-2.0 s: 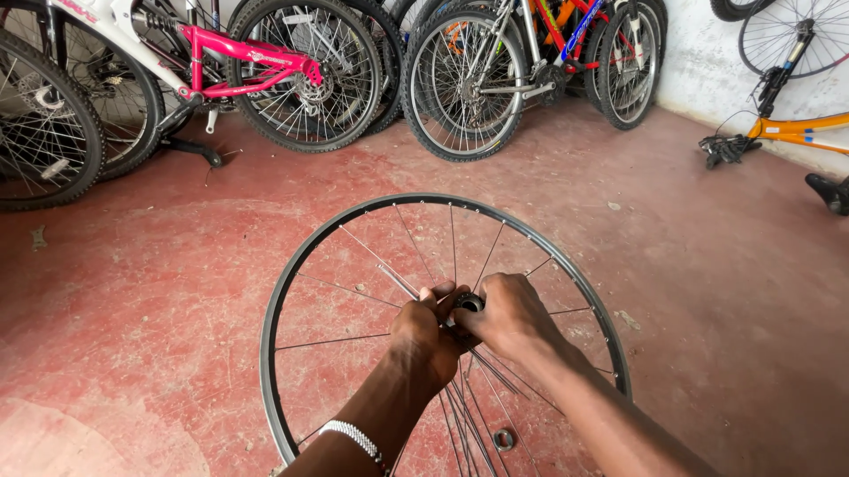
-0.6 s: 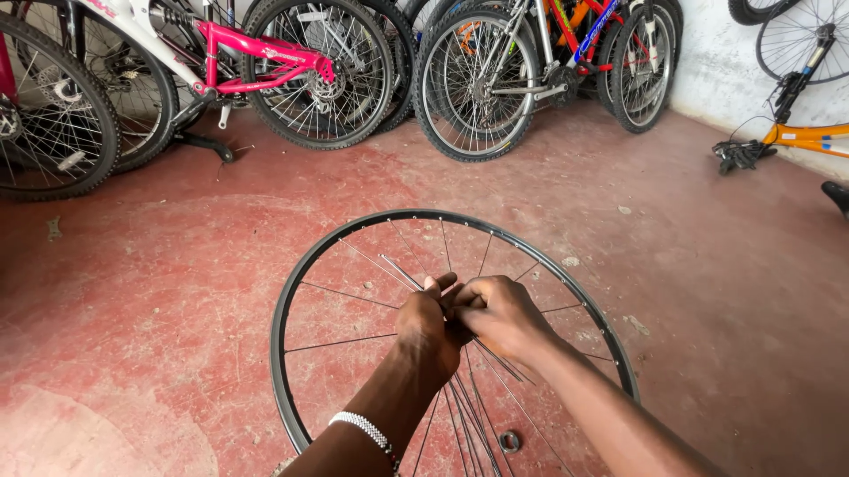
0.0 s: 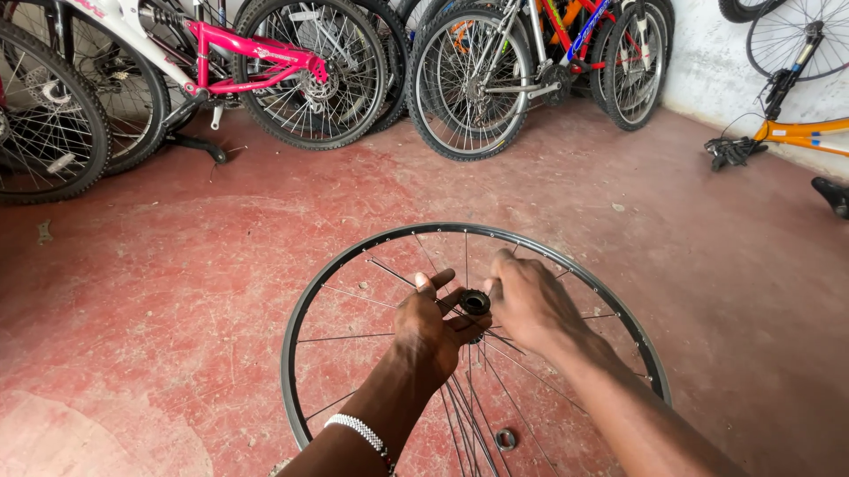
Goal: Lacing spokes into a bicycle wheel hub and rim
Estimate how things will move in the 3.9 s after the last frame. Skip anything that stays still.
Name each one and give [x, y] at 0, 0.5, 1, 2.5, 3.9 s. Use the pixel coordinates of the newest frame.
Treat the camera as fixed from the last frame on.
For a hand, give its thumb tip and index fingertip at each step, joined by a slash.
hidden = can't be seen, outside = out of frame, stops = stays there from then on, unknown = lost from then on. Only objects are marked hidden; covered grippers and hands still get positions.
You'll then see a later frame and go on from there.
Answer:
thin metal spoke: hidden [550, 231] [541, 229] [463, 322] hidden
right hand: [495, 288]/[492, 293] [550, 237]/[549, 242] [540, 239]/[537, 241] [467, 310]/[460, 313] [525, 257]/[526, 259]

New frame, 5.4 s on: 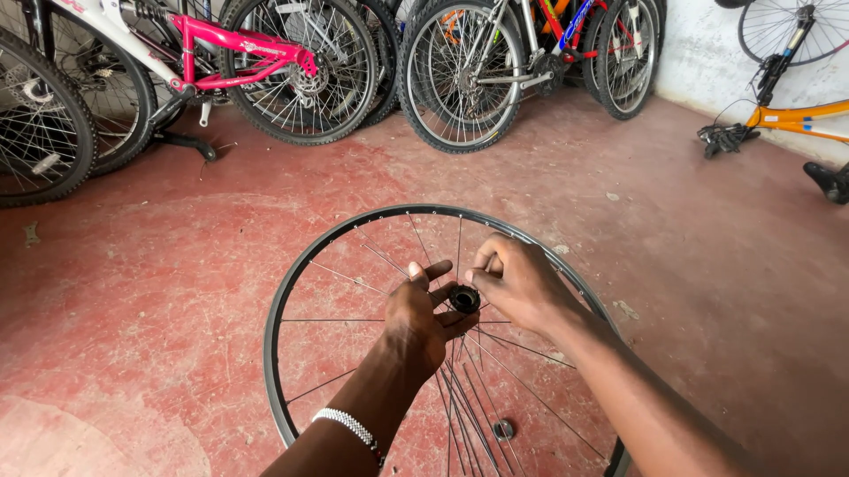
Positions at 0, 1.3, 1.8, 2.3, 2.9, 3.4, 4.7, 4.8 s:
black bicycle wheel with hub and spokes: [456, 330] [455, 329] [453, 329] [447, 331] [447, 335] [450, 335] [444, 345] [444, 345]
thin metal spoke: hidden [513, 216] [493, 217] [494, 227] [471, 265] [474, 268] [452, 289] [454, 289]
left hand: [410, 267]/[445, 263] [434, 254]/[448, 273] [429, 254]/[446, 273] [413, 250]/[437, 272] [415, 249]/[438, 271] [422, 254]/[438, 276] [421, 261]/[434, 284] [420, 262]/[433, 284]
right hand: [477, 282]/[479, 278] [498, 237]/[489, 256] [483, 247]/[483, 259] [484, 261]/[483, 266] [466, 277]/[464, 274] [471, 276]/[471, 281] [462, 269]/[465, 272] [470, 275]/[467, 277]

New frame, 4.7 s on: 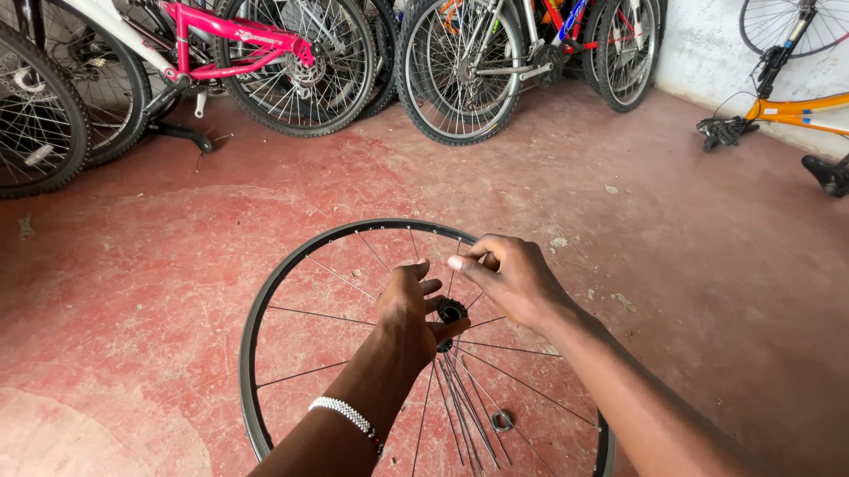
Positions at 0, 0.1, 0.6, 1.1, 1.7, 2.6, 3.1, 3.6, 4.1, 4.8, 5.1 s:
black bicycle wheel with hub and spokes: [442, 341] [442, 340] [445, 336] [444, 333] [448, 335] [458, 350] [457, 352] [458, 353] [457, 354] stops
left hand: [419, 256]/[432, 280] [418, 257]/[432, 280] [417, 257]/[433, 278] [416, 256]/[430, 276] [424, 263]/[439, 285] [433, 279]/[443, 302] [434, 273]/[441, 304] [443, 317]/[441, 329] [444, 314]/[456, 330] [439, 310]/[443, 311] [439, 320]/[443, 321]
right hand: [460, 265]/[464, 268] [468, 270]/[466, 273] [475, 312]/[467, 312] [478, 304]/[481, 304] [467, 304]/[467, 308] [463, 316]/[468, 313] [458, 335]/[487, 334] [464, 338]/[483, 327] [447, 333]/[478, 340] [450, 341]/[476, 338] [444, 361]/[468, 345]

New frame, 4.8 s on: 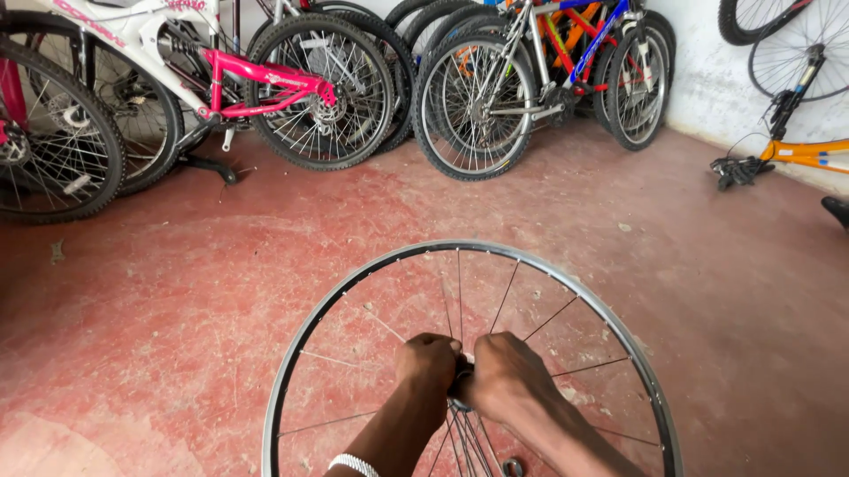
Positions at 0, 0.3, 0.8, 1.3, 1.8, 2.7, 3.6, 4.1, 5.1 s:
black bicycle wheel with hub and spokes: [464, 391] [462, 391] [466, 405] [484, 417] [473, 402] [477, 401] [476, 407] [466, 364] [472, 343]
thin metal spoke: hidden hidden [478, 322] [470, 314] [461, 329] [481, 316] [480, 330] [479, 316] [481, 302]
handful of small spoke nipples: hidden hidden hidden hidden hidden hidden [508, 322] [541, 318] [534, 301]
left hand: [451, 347]/[455, 347] [451, 356]/[454, 357] [449, 363]/[465, 356] [479, 390]/[492, 380] [450, 261]/[442, 215] [442, 276]/[461, 252] [468, 293]/[463, 291] [486, 289]/[477, 284] [483, 274]/[469, 279]
right hand: [462, 380]/[488, 378] [456, 400]/[479, 384] [480, 320]/[496, 340] [469, 309]/[469, 347] [461, 335]/[466, 365] [469, 307]/[476, 338] [493, 298]/[483, 299] [525, 305]/[504, 296] [512, 270]/[503, 278]

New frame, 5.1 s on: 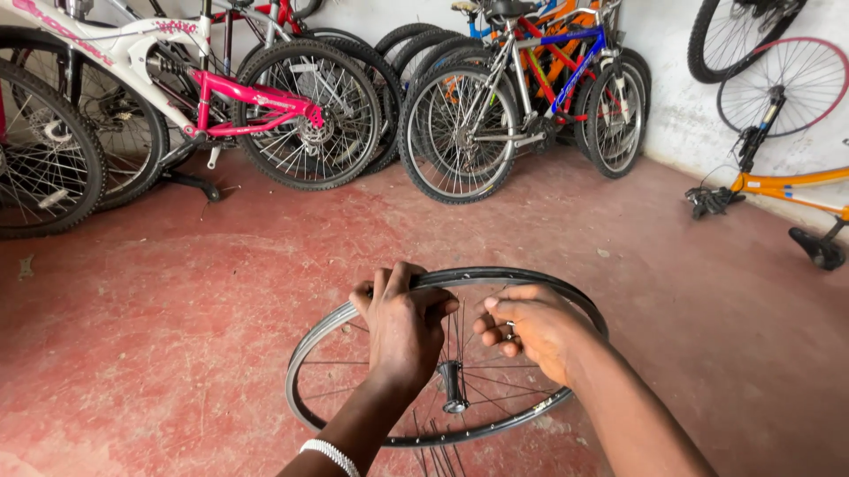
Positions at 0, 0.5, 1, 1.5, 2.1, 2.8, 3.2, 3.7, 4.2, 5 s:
handful of small spoke nipples: [511, 331] [524, 310] [527, 310] [531, 311] hidden hidden hidden hidden hidden hidden
left hand: [462, 304]/[449, 308] [464, 316]/[450, 317] [467, 317]/[453, 316] [460, 315]/[460, 313] [463, 319]/[464, 314] [475, 318]/[475, 313] [476, 317]/[475, 314] [482, 319]/[473, 320] [481, 317]/[473, 319] [462, 308]/[459, 311]
right hand: [491, 300]/[482, 307] [511, 286]/[495, 286] [509, 291]/[501, 283] [510, 297]/[502, 292] [499, 278]/[506, 287] [497, 287]/[511, 282] [501, 284]/[506, 273] [508, 284]/[512, 268] [503, 280]/[515, 268] [498, 285]/[509, 280]

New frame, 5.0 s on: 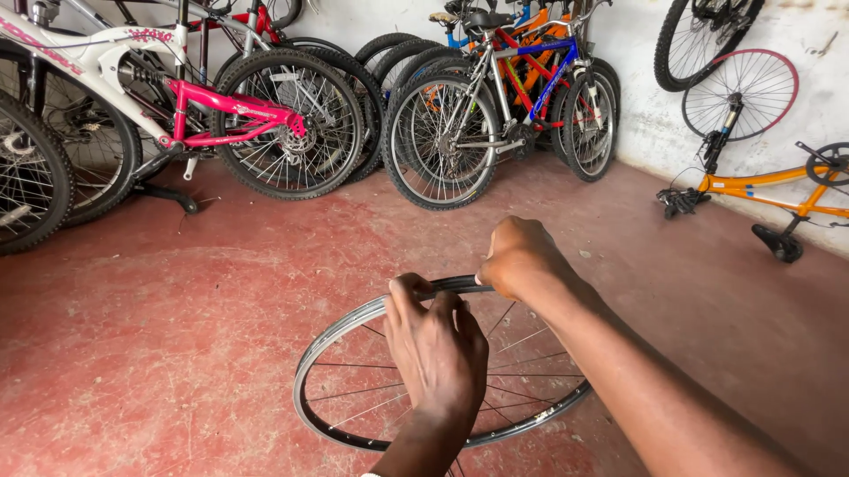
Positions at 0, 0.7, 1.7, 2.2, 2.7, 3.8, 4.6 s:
black bicycle wheel with hub and spokes: [454, 371] [457, 371] [464, 377] [468, 381] [466, 370] stops
left hand: [460, 306]/[457, 310] [455, 273]/[478, 284] [483, 273]/[480, 275] [496, 282]/[491, 284] [480, 272]/[503, 272] [484, 276]/[499, 281] [452, 373]/[451, 381]
right hand: [493, 283]/[504, 277] [493, 277]/[504, 275] [495, 269]/[499, 274] [510, 272]/[520, 272] [513, 278]/[525, 287] [526, 294]/[513, 285] [495, 288]/[493, 272]

